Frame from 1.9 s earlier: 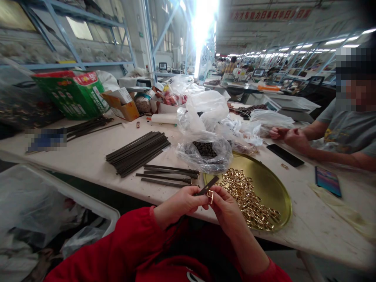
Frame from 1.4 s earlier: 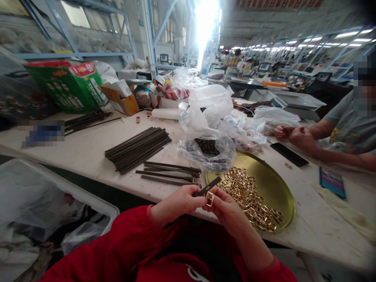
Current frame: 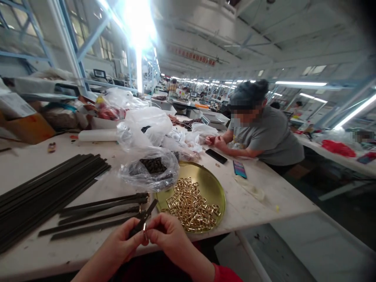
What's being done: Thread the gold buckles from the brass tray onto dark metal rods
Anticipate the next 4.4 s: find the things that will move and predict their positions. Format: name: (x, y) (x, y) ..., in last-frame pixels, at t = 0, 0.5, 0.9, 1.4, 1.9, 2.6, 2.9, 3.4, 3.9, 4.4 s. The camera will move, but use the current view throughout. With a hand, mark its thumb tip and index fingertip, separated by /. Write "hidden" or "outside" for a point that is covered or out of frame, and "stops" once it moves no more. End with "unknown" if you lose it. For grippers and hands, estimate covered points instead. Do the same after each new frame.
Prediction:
dark flat strap: (140, 226) (136, 228) (133, 229) (134, 226) (139, 224) (140, 225) (144, 224) (144, 223) (145, 226) (142, 230)
gold buckle: (145, 233) (144, 234) (143, 235) (147, 223) (149, 223) (149, 221) hidden hidden hidden (151, 223)
right hand: (144, 234)/(148, 234) (149, 234)/(148, 239) (148, 235)/(146, 242) (148, 225)/(151, 218) (149, 225)/(153, 214) (149, 224)/(154, 219) (150, 224)/(154, 221) (151, 225)/(153, 225) (155, 221)/(156, 224) (151, 226)/(153, 231)

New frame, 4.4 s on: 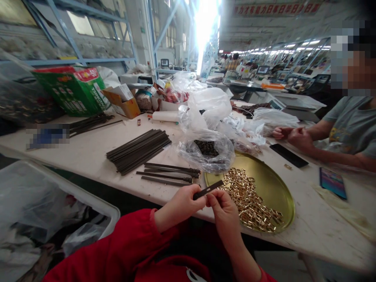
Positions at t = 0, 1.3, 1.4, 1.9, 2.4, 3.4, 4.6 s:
dark flat strap: (201, 193) (201, 192) (201, 192) (200, 191) (197, 183) (201, 195) (204, 207)
gold buckle: (209, 191) hidden hidden (207, 189) (214, 191) (199, 200) (198, 207)
left hand: (207, 198)/(203, 203) (205, 196)/(202, 201) (205, 195)/(202, 200) (203, 195)/(201, 200) (197, 187)/(195, 195) (201, 199)/(199, 202) (198, 208)/(196, 210)
right hand: (210, 193)/(210, 198) (209, 194)/(208, 197) (209, 194)/(207, 198) (208, 195)/(207, 196) (216, 190)/(215, 192) (202, 196)/(202, 194) (211, 204)/(202, 205)

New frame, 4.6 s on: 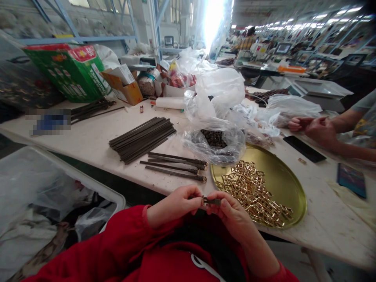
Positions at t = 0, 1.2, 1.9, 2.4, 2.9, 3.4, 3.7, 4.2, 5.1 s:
dark flat strap: (210, 202) (198, 197) (202, 201) (208, 195) (198, 174) (202, 164) (205, 178) (205, 179) (198, 187)
gold buckle: (204, 201) (204, 199) (203, 198) (204, 185) (205, 175) hidden hidden hidden hidden
small dark keeper loop: hidden hidden hidden hidden hidden (215, 158) (210, 178) (209, 179) (201, 186)
left hand: (204, 202)/(201, 205) (203, 201)/(203, 202) (202, 200)/(210, 187) (206, 191)/(211, 196) (203, 175)/(204, 177) (205, 167)/(204, 172) (207, 179)/(206, 184) (206, 182)/(206, 187) (199, 189)/(203, 188)
right hand: (219, 201)/(209, 200) (208, 204)/(202, 196) (209, 198)/(208, 188) (207, 186)/(207, 179) (216, 144)/(214, 143) (217, 154)/(212, 154) (213, 174)/(209, 172) (211, 182)/(206, 177) (204, 187)/(201, 186)

